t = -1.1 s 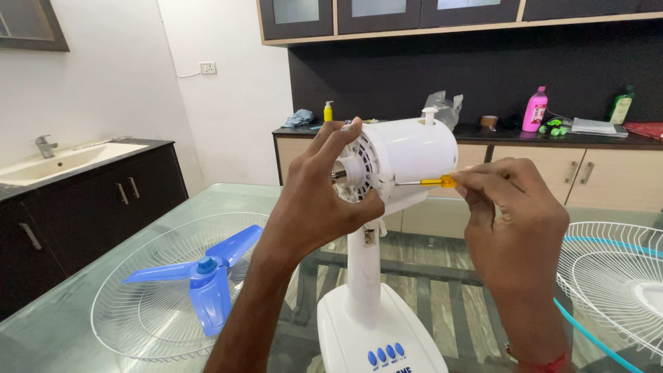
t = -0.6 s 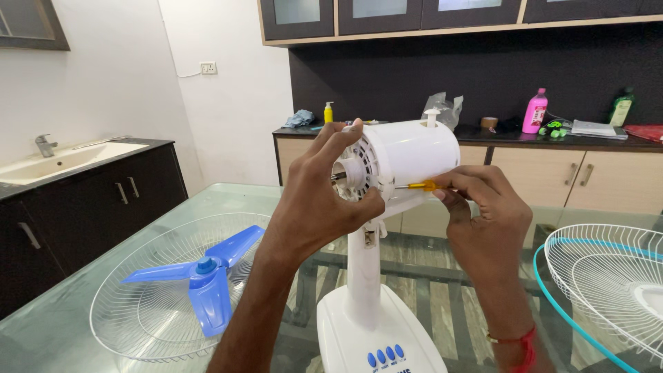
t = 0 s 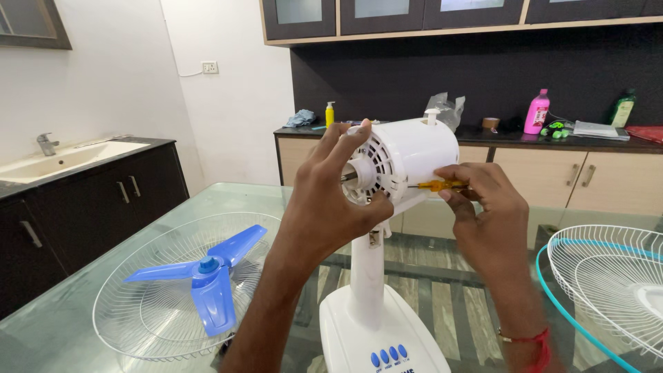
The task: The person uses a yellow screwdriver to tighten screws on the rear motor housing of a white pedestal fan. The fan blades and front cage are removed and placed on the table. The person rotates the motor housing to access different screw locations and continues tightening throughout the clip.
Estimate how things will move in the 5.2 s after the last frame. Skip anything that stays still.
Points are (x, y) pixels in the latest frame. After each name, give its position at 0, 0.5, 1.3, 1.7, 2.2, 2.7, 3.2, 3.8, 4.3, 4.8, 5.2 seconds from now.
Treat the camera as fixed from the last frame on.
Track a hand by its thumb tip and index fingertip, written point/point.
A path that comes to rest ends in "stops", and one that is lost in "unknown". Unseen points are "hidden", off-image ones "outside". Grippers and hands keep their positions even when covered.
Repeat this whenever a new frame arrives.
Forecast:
yellow screwdriver: (437, 185) (478, 174) (480, 181) (465, 188) (438, 171) (453, 132) (441, 147) (443, 139) (447, 135) (446, 138) (438, 148)
white fan motor housing: (398, 164) (392, 162) (380, 165) (383, 163) (381, 161) (385, 167) stops
left hand: (380, 201)/(368, 126) (379, 194)/(364, 126) (392, 192)/(354, 130) (403, 196)/(363, 122) (356, 143)/(370, 139) (372, 137)/(372, 141) (380, 136)/(378, 133) (376, 138)/(377, 132) (377, 138)/(378, 141) (377, 138)/(378, 144) (373, 128)/(373, 144)
right hand: (442, 192)/(440, 171) (477, 182)/(482, 167) (483, 182)/(487, 178) (454, 198)/(464, 180) (432, 180)/(439, 164) (444, 132)/(448, 122) (426, 143)/(447, 135) (432, 133)/(445, 135) (453, 128)/(454, 125) (455, 134)/(448, 131) (429, 148)/(434, 140)

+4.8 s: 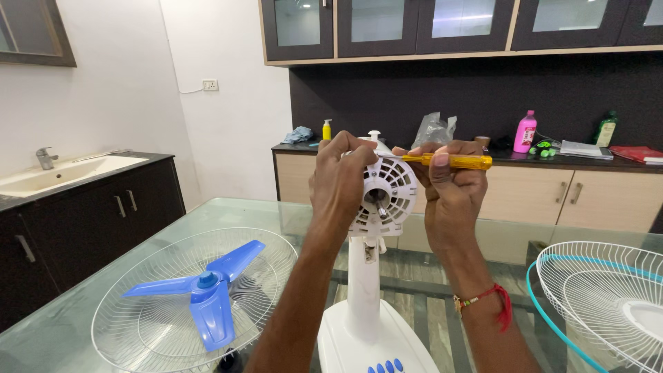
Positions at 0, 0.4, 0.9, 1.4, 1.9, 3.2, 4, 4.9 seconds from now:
yellow screwdriver: (434, 160) (427, 169) (430, 178) (417, 183) (430, 156) (429, 150) (432, 154) (436, 162)
left hand: (371, 159)/(372, 164) (368, 149)/(367, 164) (360, 156)/(371, 158) (362, 160)/(368, 160) (364, 161)/(369, 162) (364, 159)/(367, 160) (372, 147)/(366, 162) (367, 145)/(366, 161)
right hand: (442, 157)/(436, 153) (419, 170)/(424, 162) (418, 175)/(439, 169) (399, 180)/(425, 175) (435, 149)/(433, 147) (424, 142)/(434, 144) (424, 149)/(436, 148) (446, 156)/(443, 156)

